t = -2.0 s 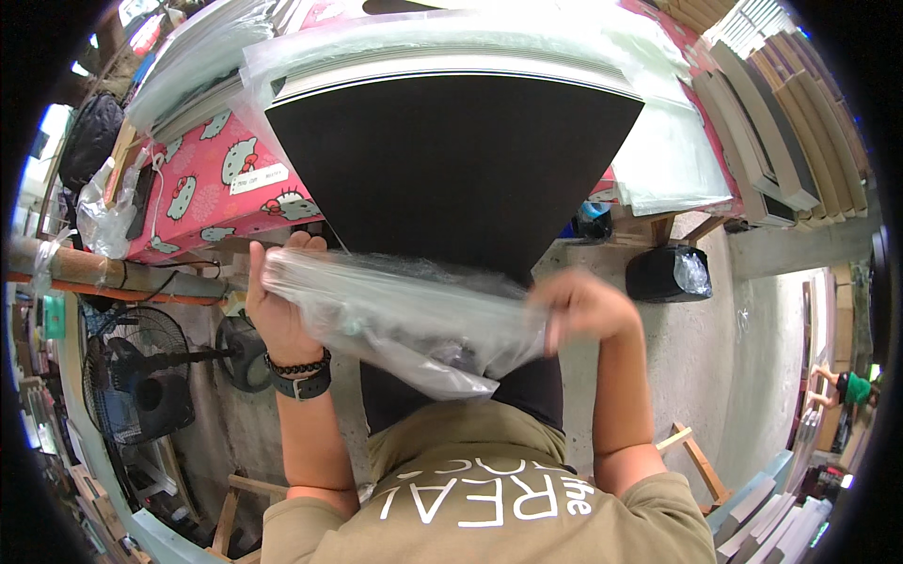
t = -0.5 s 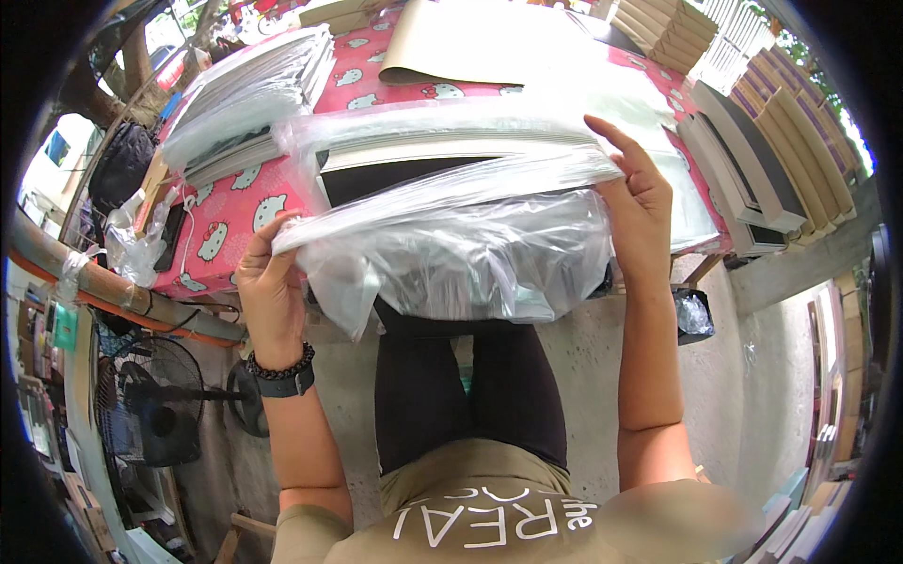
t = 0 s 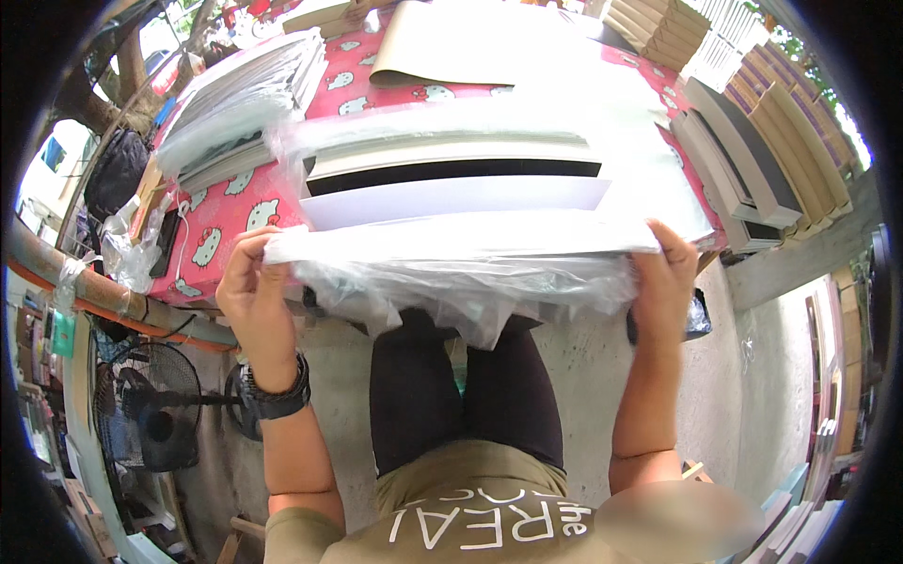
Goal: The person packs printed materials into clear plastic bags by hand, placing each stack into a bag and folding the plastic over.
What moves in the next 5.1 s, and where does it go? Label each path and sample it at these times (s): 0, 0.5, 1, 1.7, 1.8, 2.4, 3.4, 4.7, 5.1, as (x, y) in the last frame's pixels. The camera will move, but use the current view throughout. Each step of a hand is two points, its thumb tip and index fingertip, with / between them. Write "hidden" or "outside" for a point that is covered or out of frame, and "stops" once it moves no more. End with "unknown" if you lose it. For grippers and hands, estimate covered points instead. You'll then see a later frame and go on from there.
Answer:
clear plastic bag: (459, 275) (461, 325) (470, 459) stops
clear plastic bag: hidden hidden hidden hidden hidden hidden hidden (436, 386) (543, 366)
bunch of clear plastic bags: (652, 183) (652, 183) (652, 183) (654, 181) (661, 185) (508, 346) (480, 330) (314, 369) (357, 370)
black and white board: (459, 243) (462, 327) (468, 457) stops
left hand: (276, 249)/(277, 223) (357, 331)/(366, 330) (358, 332)/(358, 332) (399, 310)/(400, 288) (400, 320)/(403, 298) (502, 308)/(499, 299) (475, 249)/(487, 245) (353, 375)/(393, 371) (326, 412)/(368, 388)
right hand: (628, 232)/(615, 211) (555, 321)/(548, 315) (576, 299)/(582, 288) (697, 205)/(693, 203) (724, 211)/(720, 205) (522, 239)/(521, 246) (501, 243)/(504, 240) (500, 414)/(501, 390) (668, 310)/(628, 275)

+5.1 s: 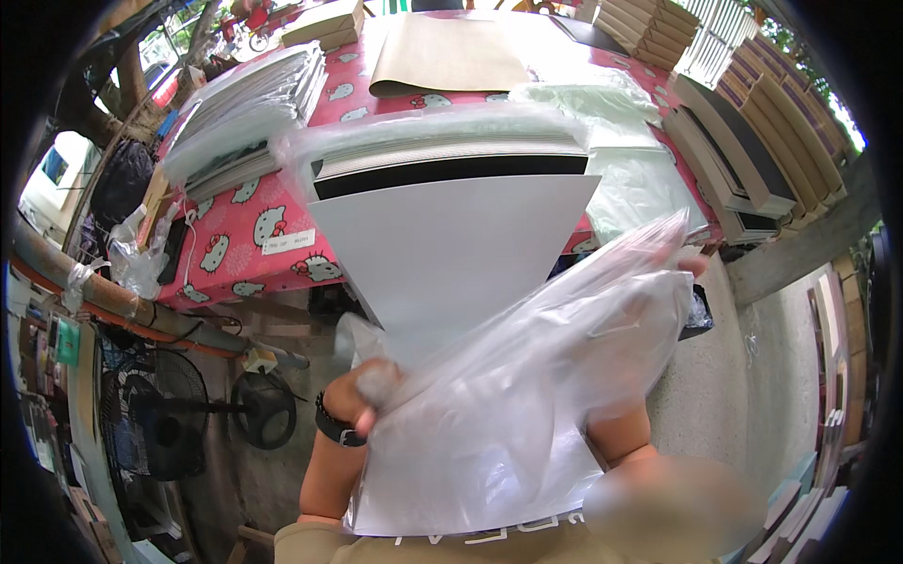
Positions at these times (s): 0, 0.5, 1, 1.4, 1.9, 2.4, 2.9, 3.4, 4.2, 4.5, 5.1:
clear plastic bag: (543, 352) (490, 307) (463, 275) (455, 275) (471, 411) (473, 443) stops
clear plastic bag: hidden hidden hidden hidden hidden hidden hidden hidden (542, 294) (459, 343) (443, 370)
bunch of clear plastic bags: (367, 360) (285, 264) (282, 260) (354, 366) (339, 345) (319, 316) (443, 283) (448, 291) (306, 332) (353, 338) (249, 346)
black and white board: (444, 247) (444, 247) (462, 249) (454, 279) (471, 407) (473, 440) stops
left hand: (336, 401)/(377, 379) (338, 263)/(312, 222) (290, 258)/(296, 259) (338, 303)/(345, 306) (377, 347)/(380, 355) (317, 298)/(334, 272) (437, 266)/(448, 246) (457, 257)/(468, 254) (230, 300)/(233, 277) (474, 390)/(463, 355) (280, 369)/(300, 334)
right hand: (662, 298)/(620, 263) (629, 257)/(634, 219) (602, 221)/(592, 222) (565, 287)/(559, 277) (534, 321)/(531, 317) (545, 310)/(541, 301) (461, 304)/(475, 300) (496, 257)/(494, 266) (701, 209)/(679, 214) (464, 309)/(464, 311) (604, 402)/(545, 398)

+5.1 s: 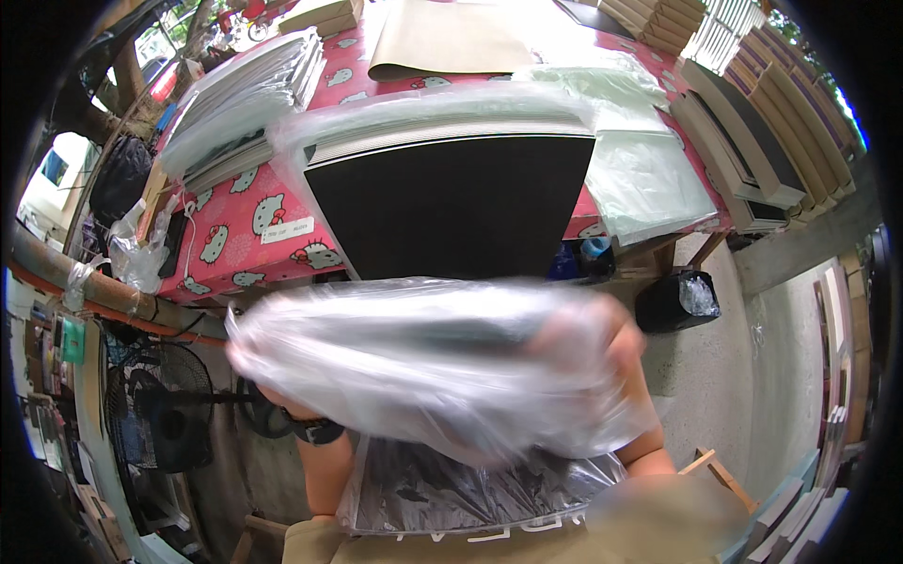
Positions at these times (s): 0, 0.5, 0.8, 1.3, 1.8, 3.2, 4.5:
clear plastic bag: (444, 360) (479, 192) (507, 269) (473, 353) (482, 446) (470, 441) (470, 441)
bunch of clear plastic bags: (247, 338) (283, 203) (244, 246) (357, 320) (380, 333) (441, 273) (427, 333)
black and white board: (451, 209) (461, 245) (495, 256) (472, 353) (480, 443) (470, 438) (470, 438)
left hand: (278, 361)/(298, 325) (302, 212)/(299, 171) (285, 252)/(276, 238) (374, 327)/(365, 323) (396, 345)/(393, 341) (429, 252)/(453, 233) (403, 262)/(436, 270)
right hand: (610, 396)/(549, 390) (593, 182)/(587, 141) (635, 239)/(630, 243) (553, 310)/(548, 304) (557, 291)/(561, 288) (484, 248)/(485, 252) (571, 201)/(556, 197)

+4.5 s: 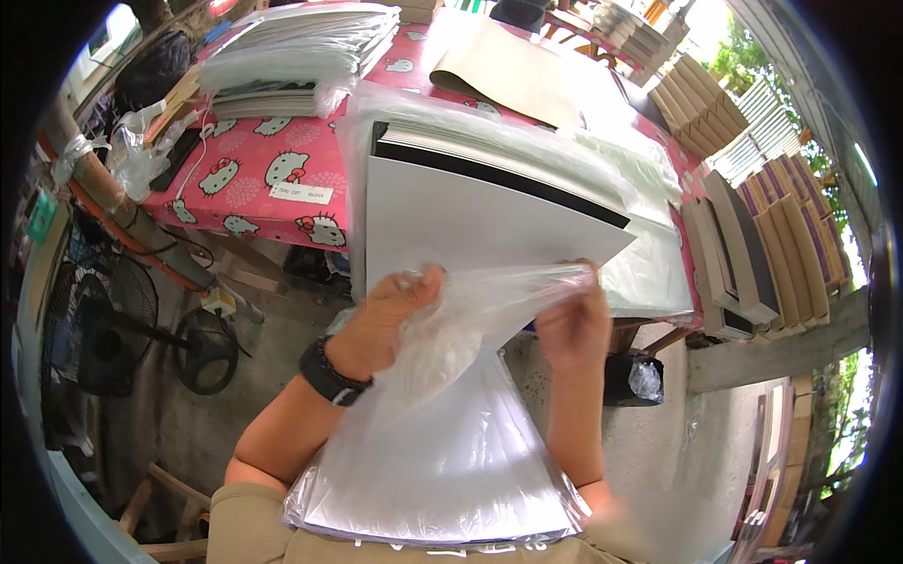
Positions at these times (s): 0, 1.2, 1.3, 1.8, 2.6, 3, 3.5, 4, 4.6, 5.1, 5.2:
clear plastic bag: (501, 296) (534, 395) (536, 390) (502, 306) (448, 283) (408, 452) (421, 462) (412, 471) (390, 466) (435, 458) (435, 458)
bunch of clear plastic bags: (430, 345) (354, 355) (348, 354) (300, 188) (348, 347) (316, 326) (254, 281) (252, 375) (272, 347) (298, 315) (303, 287)
black and white board: (473, 228) (473, 228) (473, 228) (473, 228) (449, 286) (411, 446) (429, 455) (414, 471) (393, 464) (435, 455) (435, 455)
left hand: (433, 270)/(454, 288) (319, 337)/(369, 342) (315, 353)/(365, 354) (353, 212)/(346, 182) (335, 289)/(340, 297) (320, 291)/(313, 297) (372, 318)/(376, 309) (351, 332)/(339, 339) (353, 331)/(347, 339) (257, 235)/(252, 219) (279, 213)/(301, 197)
right hand: (592, 266)/(582, 258) (591, 446)/(546, 414) (585, 450)/(538, 414) (629, 287)/(629, 270) (536, 335)/(532, 326) (519, 334)/(519, 330) (497, 353)/(501, 351) (508, 341)/(504, 342) (496, 353)/(493, 365) (542, 333)/(534, 336) (554, 331)/(551, 334)

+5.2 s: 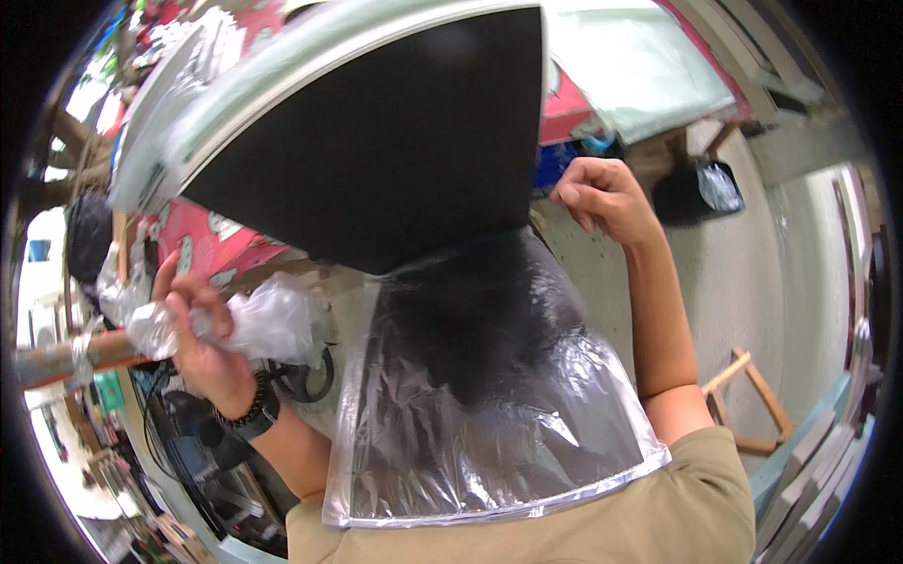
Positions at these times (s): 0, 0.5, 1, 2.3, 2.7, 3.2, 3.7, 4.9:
clear plastic bag: hidden hidden hidden (409, 222) (389, 355) (466, 324) (568, 230) (437, 246)
bunch of clear plastic bags: (254, 321) (366, 214) (391, 214) (339, 337) (251, 342) (299, 363) (304, 331) (253, 333)
black and white board: (395, 141) (395, 141) (395, 141) (395, 141) (395, 141) (395, 141) (395, 141) (438, 249)
left hand: (185, 292)/(202, 254) (358, 199)/(384, 161) (373, 190)/(384, 177) (321, 253)/(332, 256) (387, 321)/(354, 230) (450, 387)/(478, 385) (293, 369)/(347, 315) (280, 273)/(300, 258)
right hand: (558, 194)/(559, 199) (415, 206)/(417, 202) (410, 176)/(419, 183) (566, 105)/(530, 89) (404, 271)/(417, 258) (433, 316)/(459, 286) (568, 389)/(528, 353) (580, 176)/(559, 162)

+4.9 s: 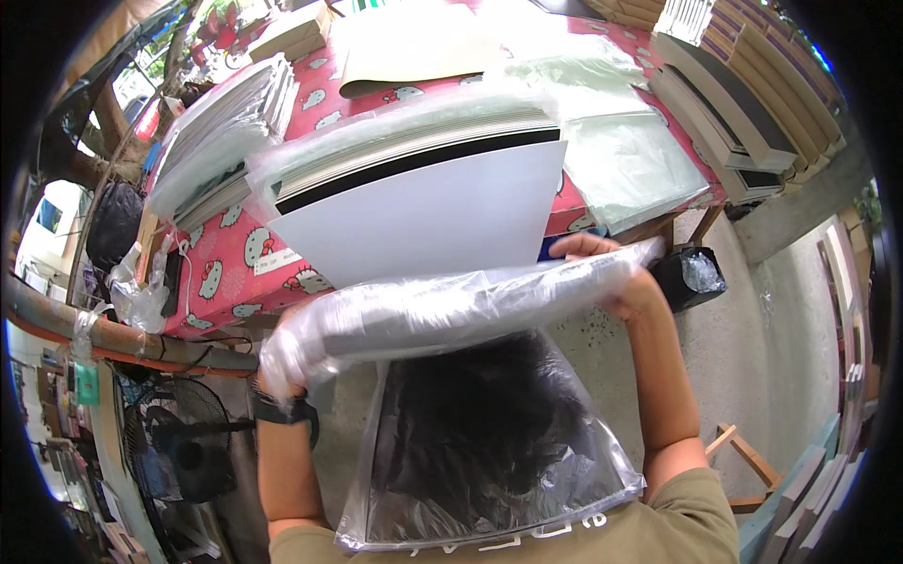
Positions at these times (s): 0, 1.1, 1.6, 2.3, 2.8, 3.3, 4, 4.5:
clear plastic bag: (459, 310) (485, 442) stops
clear plastic bag: hidden hidden hidden hidden hidden (456, 285) (444, 350) (500, 358)
bunch of clear plastic bags: (285, 360) (399, 291) (428, 275) (440, 292) (430, 291) (410, 346) (279, 364) hidden
black and white board: (459, 313) (481, 440) stops
left hand: (322, 313)/(338, 305) (342, 204)/(413, 170) (419, 257)/(422, 250) (451, 288)/(444, 276) (431, 274)/(443, 271) (411, 322)/(438, 307) (479, 378)/(456, 331) (323, 370)/(366, 350)
right hand: (571, 261)/(557, 250) (426, 308)/(430, 284) (479, 248)/(477, 250) (477, 258)/(482, 261) (469, 269)/(471, 270) (508, 226)/(501, 233) (435, 305)/(439, 299) (566, 437)/(535, 420)

